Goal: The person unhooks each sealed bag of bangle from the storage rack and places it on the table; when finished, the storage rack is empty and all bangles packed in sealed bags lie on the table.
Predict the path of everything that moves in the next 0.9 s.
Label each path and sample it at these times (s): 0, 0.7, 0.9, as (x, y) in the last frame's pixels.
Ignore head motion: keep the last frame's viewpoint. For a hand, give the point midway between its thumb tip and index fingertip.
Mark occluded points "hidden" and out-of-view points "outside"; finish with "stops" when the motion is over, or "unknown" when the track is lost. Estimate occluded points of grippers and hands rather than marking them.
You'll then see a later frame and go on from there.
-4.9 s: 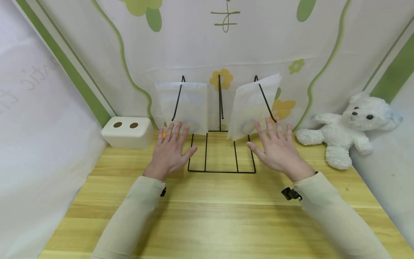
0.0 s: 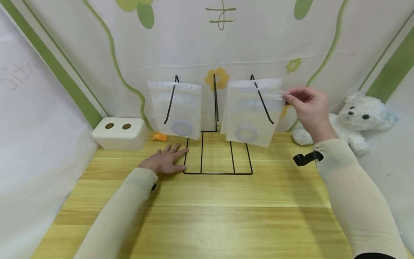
sealed bag with lavender bangle: (254, 117) (258, 123) (258, 125)
right hand: (286, 94) (292, 100) (294, 102)

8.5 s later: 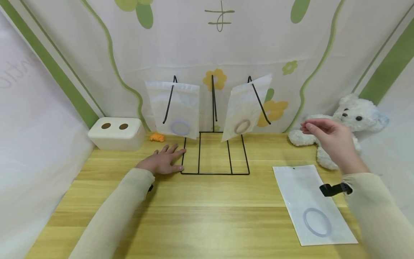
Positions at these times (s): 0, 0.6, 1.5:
right hand: (307, 125) (287, 106) (274, 85)

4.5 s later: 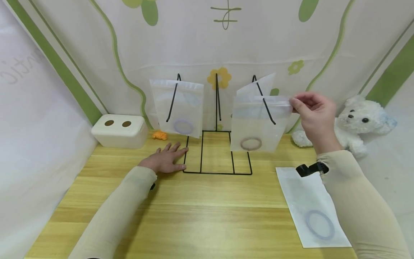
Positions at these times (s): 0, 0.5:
sealed bag with reddish-brown bangle: (259, 124) (261, 133)
right hand: (294, 99) (298, 107)

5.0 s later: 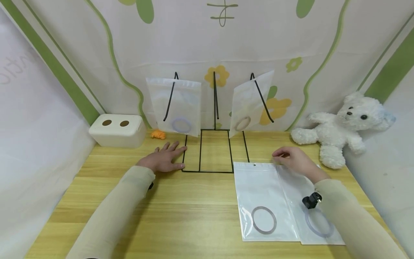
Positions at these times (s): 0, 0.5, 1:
right hand: (274, 158) (279, 115) (279, 84)

